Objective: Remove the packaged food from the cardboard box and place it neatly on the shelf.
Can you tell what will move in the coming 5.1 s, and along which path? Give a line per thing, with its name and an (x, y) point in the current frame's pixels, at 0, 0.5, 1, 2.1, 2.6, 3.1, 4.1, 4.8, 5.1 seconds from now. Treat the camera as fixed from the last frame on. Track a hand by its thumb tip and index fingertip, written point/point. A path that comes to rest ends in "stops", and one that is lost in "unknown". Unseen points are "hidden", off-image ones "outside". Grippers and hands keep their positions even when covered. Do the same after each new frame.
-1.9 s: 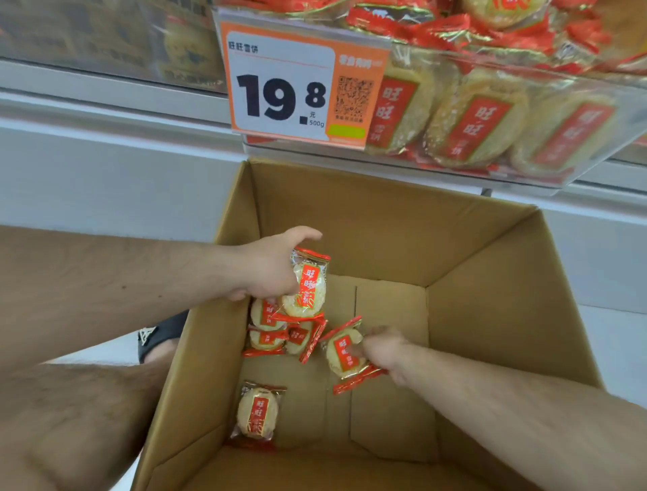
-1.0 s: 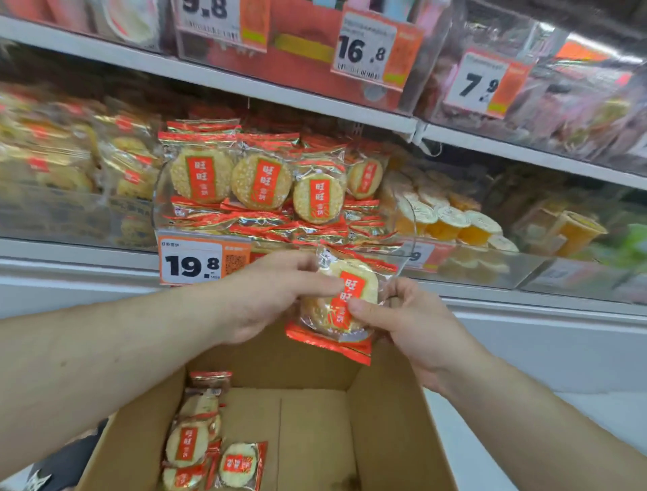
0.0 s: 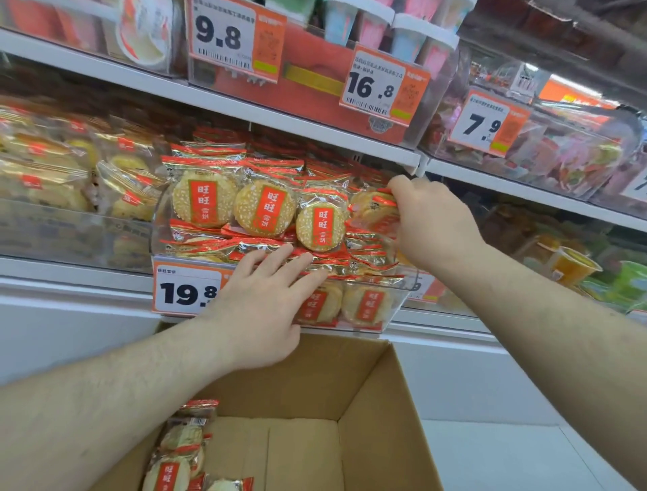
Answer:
red-trimmed rice cracker packet: (372, 208) (365, 208) (366, 208) (398, 187) (363, 228) (375, 220) (361, 211) (363, 216) (360, 224)
red-trimmed rice cracker packet: (378, 210) (370, 210) (372, 208) (408, 192) (379, 235) (388, 234) (371, 215) stops
left hand: (290, 325)/(318, 270) (278, 329)/(307, 279) (335, 295)/(348, 235) (327, 292)/(340, 242) (381, 218)/(355, 212) (370, 238)/(357, 227) (341, 282)/(338, 241) (341, 283)/(342, 232) (297, 349)/(305, 316)
right hand: (404, 222)/(396, 193) (401, 206)/(390, 187) (398, 205)/(384, 190) (421, 208)/(414, 186) (387, 256)/(356, 228) (375, 257)/(373, 219) (383, 212)/(380, 186) (382, 242)/(390, 186) (328, 322)/(323, 301)

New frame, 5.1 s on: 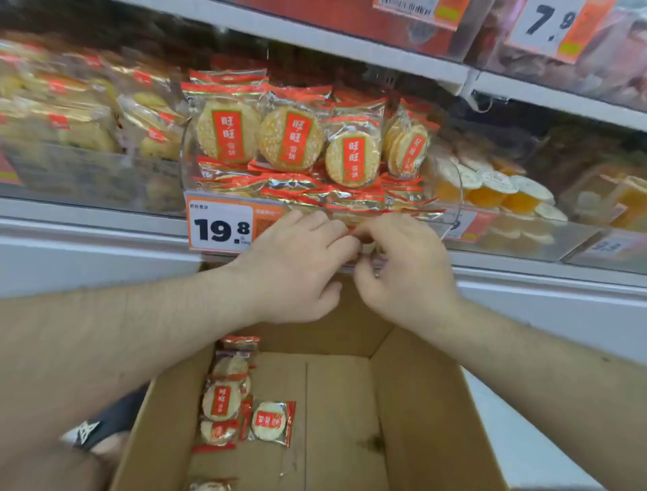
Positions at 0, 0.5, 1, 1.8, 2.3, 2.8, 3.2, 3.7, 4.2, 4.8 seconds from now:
red-trimmed rice cracker packet: (269, 421) (263, 420) (247, 413) (218, 384) (237, 376) (326, 354) (336, 318) (429, 196) (407, 150) (397, 166)
red-trimmed rice cracker packet: (210, 486) (210, 486) (210, 486) outside (302, 429) (343, 355) (351, 320) (435, 213) (422, 158) (406, 170)
left hand: (334, 283)/(340, 252) (245, 367)/(257, 350) (252, 367)/(251, 342) (213, 365)/(251, 351) (225, 370)/(267, 344) (301, 361)/(344, 298) (351, 318)/(360, 239) (359, 262)/(376, 183) (309, 278)/(338, 224) (308, 279)/(337, 230)
right hand: (365, 256)/(358, 235) (270, 439)/(274, 399) (230, 432)/(268, 394) outside/(219, 487) (317, 410)/(308, 404) (354, 322)/(351, 312) (367, 298)/(370, 254) (436, 226)/(435, 178) (432, 156)/(430, 128) (422, 167)/(410, 122)

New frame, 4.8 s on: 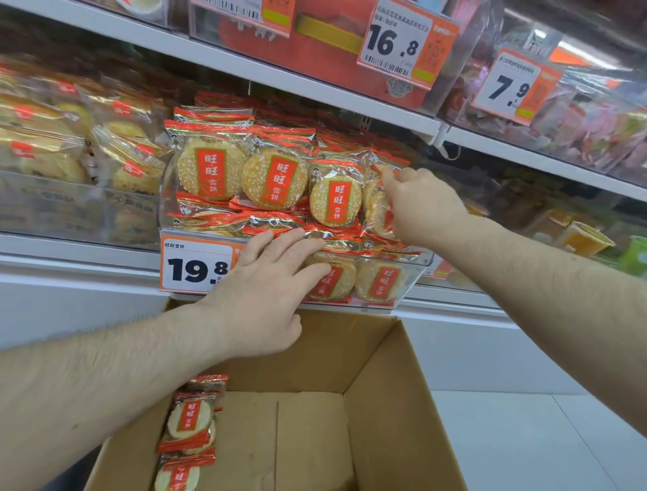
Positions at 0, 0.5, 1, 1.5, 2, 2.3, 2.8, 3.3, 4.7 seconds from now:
red-trimmed rice cracker packet: (189, 418) (189, 418) (189, 418) (191, 417) (217, 380) (201, 357) (196, 354) (227, 356) (313, 376)
red-trimmed rice cracker packet: hidden hidden hidden hidden (189, 414) (189, 414) (202, 416) (321, 434) (320, 377)
left hand: (288, 319)/(318, 268) (292, 313)/(320, 267) (267, 369)/(286, 344) (201, 384)/(217, 372) (225, 378)/(222, 318) (196, 359)/(229, 325) (191, 344)/(224, 325) (225, 345)/(262, 335) (329, 378)/(350, 247)
right hand: (399, 209)/(387, 166) (404, 229)/(411, 155) (298, 348)/(291, 343) (186, 431)/(200, 439) (223, 409)/(226, 401) (223, 414)/(216, 415) (227, 436)/(221, 438) (341, 406)/(329, 401) (318, 377)/(338, 276)

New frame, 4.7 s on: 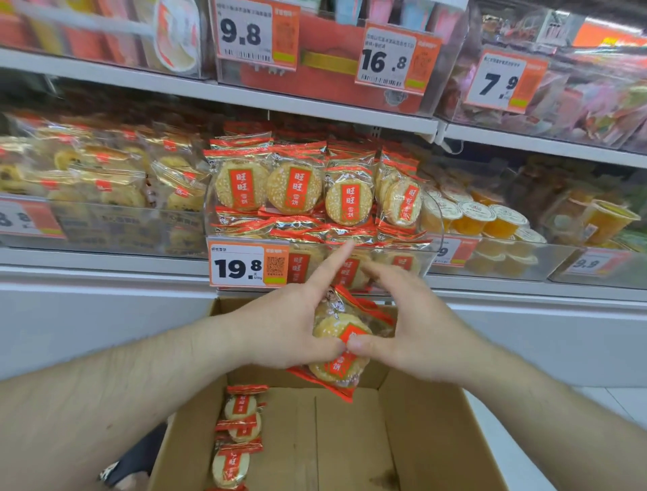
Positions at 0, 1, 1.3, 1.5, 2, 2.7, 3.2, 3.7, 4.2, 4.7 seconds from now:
red-trimmed rice cracker packet: (334, 341) (228, 182) (226, 181) (227, 193) (227, 198) hidden hidden hidden hidden hidden
red-trimmed rice cracker packet: (344, 350) (253, 186) (249, 185) (246, 197) stops
red-trimmed rice cracker packet: (241, 407) (241, 407) (241, 407) (241, 407) (241, 407) (241, 407) (240, 406) (263, 424) (241, 373) (245, 366)
red-trimmed rice cracker packet: hidden hidden hidden hidden hidden hidden hidden (239, 416) (239, 416) (263, 402)
left hand: (349, 347)/(357, 235) (206, 200)/(191, 174) (218, 217)/(209, 192) (227, 215)/(210, 190) (231, 222)/(212, 192) (261, 344)/(274, 336) (257, 361)/(257, 354) (255, 382)/(252, 364) (236, 374)/(260, 351) (233, 369)/(259, 346)
right hand: (340, 345)/(352, 264) (240, 174)/(237, 137) (234, 173)/(232, 137) (228, 184)/(224, 151) (233, 193)/(243, 173) (281, 324)/(280, 333) (246, 414)/(248, 426) (277, 454)/(273, 452) (272, 409)/(262, 414) (284, 423)/(280, 418)

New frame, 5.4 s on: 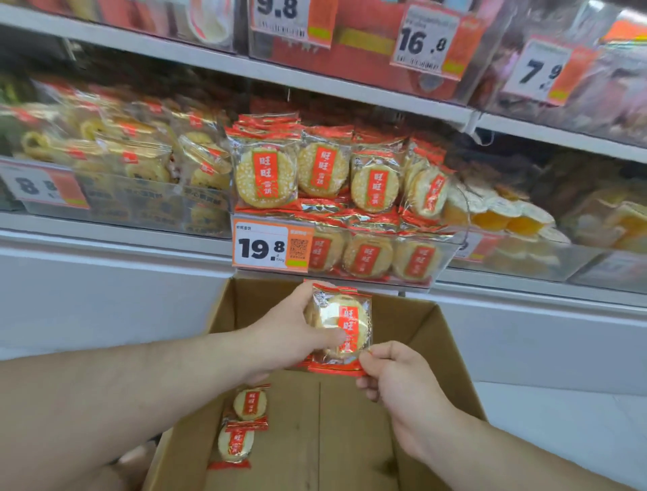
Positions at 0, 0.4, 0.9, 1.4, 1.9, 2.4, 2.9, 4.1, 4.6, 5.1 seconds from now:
red-trimmed rice cracker packet: (332, 324) (351, 306) (352, 180) (321, 173) (323, 181) (312, 168) stops
red-trimmed rice cracker packet: (344, 328) (361, 318) (359, 190) (332, 176) (337, 186) stops
red-trimmed rice cracker packet: (250, 404) (250, 404) (250, 404) (250, 404) (250, 404) (250, 404) (250, 404) (264, 357) (263, 350) (325, 331)
red-trimmed rice cracker packet: (236, 442) (236, 442) (236, 442) (236, 442) (236, 442) (236, 442) (236, 442) (236, 437) (279, 419) (338, 337)
left hand: (349, 334)/(343, 298) (362, 316)/(379, 226) (304, 215)/(285, 153) (279, 233)/(255, 166) (275, 230)/(263, 166) (303, 247)/(313, 219) (261, 355)/(273, 355) (260, 353)/(282, 322) (256, 350)/(282, 321) (350, 345)/(342, 301)
right hand: (360, 359)/(360, 361) (353, 322)/(381, 244) (359, 190)/(362, 152) (331, 165)/(319, 124) (326, 186)/(329, 120) (343, 182)/(346, 164) (283, 399)/(280, 397) (246, 437)/(250, 443) (288, 437)/(289, 433) (346, 365)/(346, 359)

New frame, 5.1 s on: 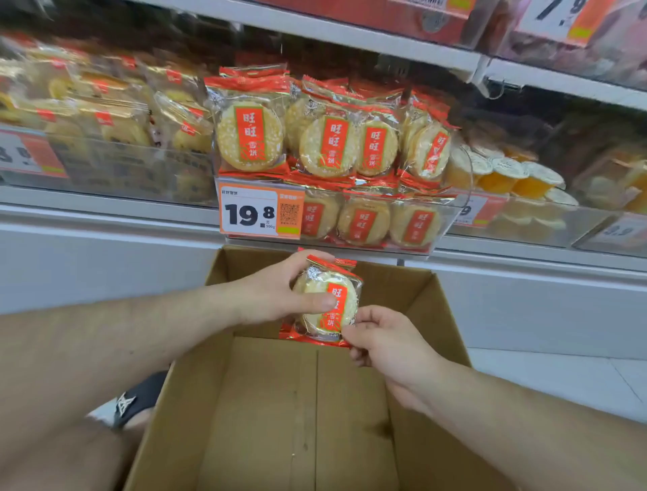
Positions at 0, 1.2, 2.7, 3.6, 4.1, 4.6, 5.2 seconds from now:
red-trimmed rice cracker packet: (321, 300) (420, 146) hidden hidden hidden hidden hidden
red-trimmed rice cracker packet: (332, 305) (425, 163) (370, 128) (370, 128) (370, 128) hidden hidden
clear plastic display bin: (339, 188) (339, 188) (335, 189) (332, 164) stops
left hand: (342, 311)/(336, 268) (351, 222)/(358, 157) (305, 216)/(297, 187) (307, 173)/(300, 164) (299, 178)/(293, 168) (309, 111)/(306, 75) (324, 106)/(316, 74)
right hand: (341, 333)/(341, 326) (421, 170)/(421, 106) (387, 220)/(400, 185) (369, 180)/(377, 176) (385, 180)/(392, 173) (301, 122)/(308, 88) (343, 91)/(354, 61)

